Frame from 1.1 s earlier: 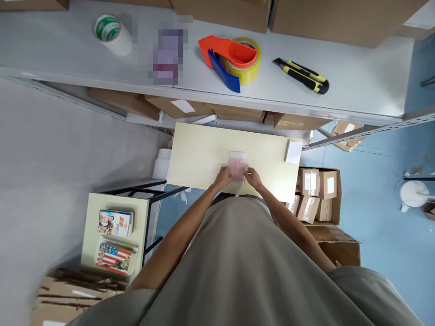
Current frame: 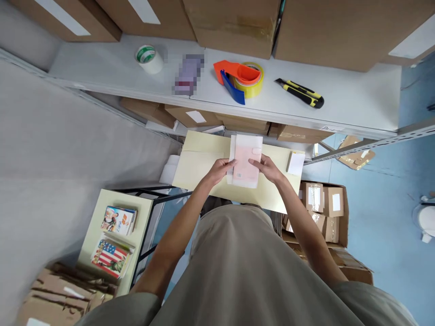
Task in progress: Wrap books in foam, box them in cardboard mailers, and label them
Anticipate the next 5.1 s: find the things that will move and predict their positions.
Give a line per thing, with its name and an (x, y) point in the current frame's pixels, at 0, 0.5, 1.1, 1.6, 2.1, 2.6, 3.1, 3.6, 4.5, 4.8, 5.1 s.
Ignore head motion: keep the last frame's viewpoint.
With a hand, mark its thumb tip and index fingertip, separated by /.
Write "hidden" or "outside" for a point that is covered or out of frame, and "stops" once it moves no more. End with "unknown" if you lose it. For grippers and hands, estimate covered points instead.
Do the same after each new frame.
pink book in white foam wrap: (245, 160) (225, 153) (201, 153) (194, 143) (204, 148) (211, 146) (201, 153) (196, 163) (189, 148) stops
left hand: (238, 162)/(239, 165) (216, 154)/(220, 158) (188, 156)/(196, 159) (193, 168)/(201, 154) (185, 150)/(199, 150) (198, 150)/(201, 145) (197, 158)/(200, 155) (184, 159)/(189, 160) (177, 158)/(180, 152) (166, 177)/(166, 168) (150, 208)/(145, 200)
right hand: (249, 160)/(247, 159) (232, 155)/(234, 155) (205, 154)/(213, 151) (188, 145)/(199, 154) (205, 147)/(209, 155) (212, 147)/(214, 156) (195, 174)/(199, 158) (202, 168)/(207, 167) (188, 155)/(194, 156) (168, 168)/(176, 167) (146, 202)/(155, 198)

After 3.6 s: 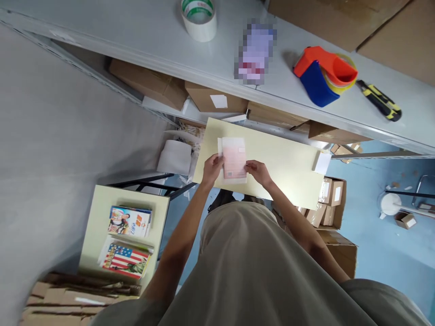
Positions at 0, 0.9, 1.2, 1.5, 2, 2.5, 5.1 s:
pink book in white foam wrap: (234, 160) (216, 140) stops
small brown cardboard mailer box: hidden hidden outside outside outside outside (254, 167)
left hand: (226, 158)/(225, 156) (202, 152)/(204, 143) (196, 174)/(194, 163) (189, 211)/(181, 202) (135, 296)/(124, 286) outside (227, 162)/(231, 158)
right hand: (243, 167)/(244, 165) (220, 149)/(224, 150) (209, 167)/(213, 164) (193, 207)/(195, 200) (133, 304)/(143, 283) outside (282, 175)/(276, 162)

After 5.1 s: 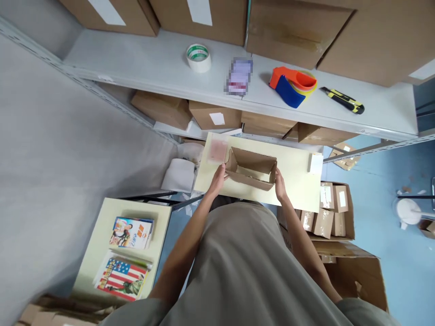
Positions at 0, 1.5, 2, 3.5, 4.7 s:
small brown cardboard mailer box: (251, 168) (265, 168) stops
left hand: (224, 162)/(229, 162) (252, 160)/(247, 160) (246, 171)/(249, 165) (250, 161)/(244, 160) (251, 161)/(247, 162)
right hand: (276, 171)/(270, 162) (286, 166)/(282, 164) (288, 175)/(283, 171) (281, 167)/(283, 164) (282, 166)/(280, 165)

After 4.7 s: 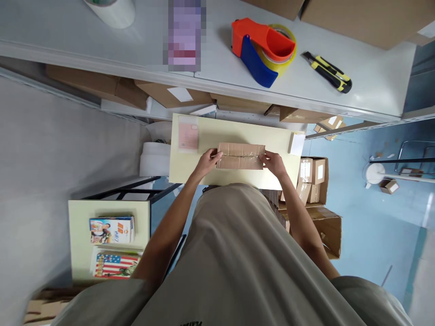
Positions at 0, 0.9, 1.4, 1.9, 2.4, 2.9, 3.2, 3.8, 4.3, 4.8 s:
orange and blue tape dispenser: (264, 50) (264, 50) (264, 50) (264, 50) (264, 50) (261, 49) (251, 74) (222, 136) (213, 155) (199, 155)
left hand: (223, 153)/(221, 152) (224, 154)/(221, 151) (226, 153)/(221, 151) (224, 153)/(218, 142) (225, 122)/(222, 102) (241, 92)/(242, 67) (234, 120)/(230, 110) (214, 159)/(215, 157) (179, 157)/(191, 142) (170, 160)/(179, 146)
right hand: (258, 155)/(257, 154) (259, 156)/(262, 149) (259, 156)/(258, 157) (256, 155)/(257, 151) (270, 119)/(279, 99) (256, 73)/(267, 43) (243, 95)/(256, 80) (211, 152)/(225, 144) (210, 171)/(222, 157) (213, 172)/(218, 157)

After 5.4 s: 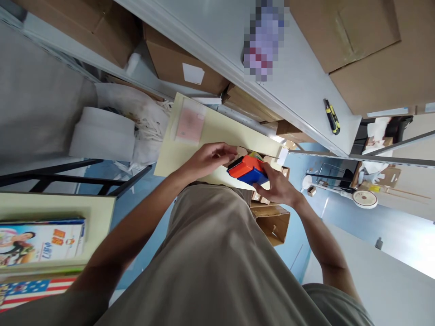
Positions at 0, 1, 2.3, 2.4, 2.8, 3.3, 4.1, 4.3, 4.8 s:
orange and blue tape dispenser: (249, 169) (265, 168) (261, 165) (261, 165) (261, 167) (258, 166) (260, 169) (260, 169) (262, 166)
left hand: (239, 157)/(235, 156) (230, 151)/(224, 156) (226, 153)/(224, 155) (227, 153)/(225, 154) (230, 171)/(226, 153) (240, 171)/(234, 153) (246, 175)/(253, 145) (241, 169)/(251, 149) (240, 163)/(248, 149)
right hand: (251, 185)/(253, 169) (259, 172)/(276, 177) (257, 169)/(270, 170) (257, 169)/(270, 171) (257, 170)/(271, 173) (253, 170)/(266, 174) (255, 172)/(270, 176) (255, 173)/(270, 177) (254, 168)/(274, 172)

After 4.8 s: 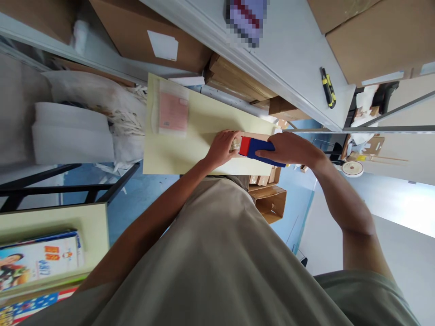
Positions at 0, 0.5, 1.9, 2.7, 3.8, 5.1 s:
small brown cardboard mailer box: (239, 144) (249, 147) (252, 146) (253, 148) (280, 156) (256, 144)
orange and blue tape dispenser: (260, 150) (266, 149) (284, 144) (261, 147) (294, 51) (287, 53)
left hand: (235, 150)/(242, 133) (235, 152)/(238, 136) (241, 160)/(238, 134) (246, 165)/(241, 138) (303, 116)/(328, 83) (239, 142)/(225, 141)
right hand: (253, 154)/(272, 156) (265, 154)/(275, 154) (289, 148)/(297, 148) (264, 153)/(263, 152) (317, 82)/(316, 68) (254, 140)/(259, 141)

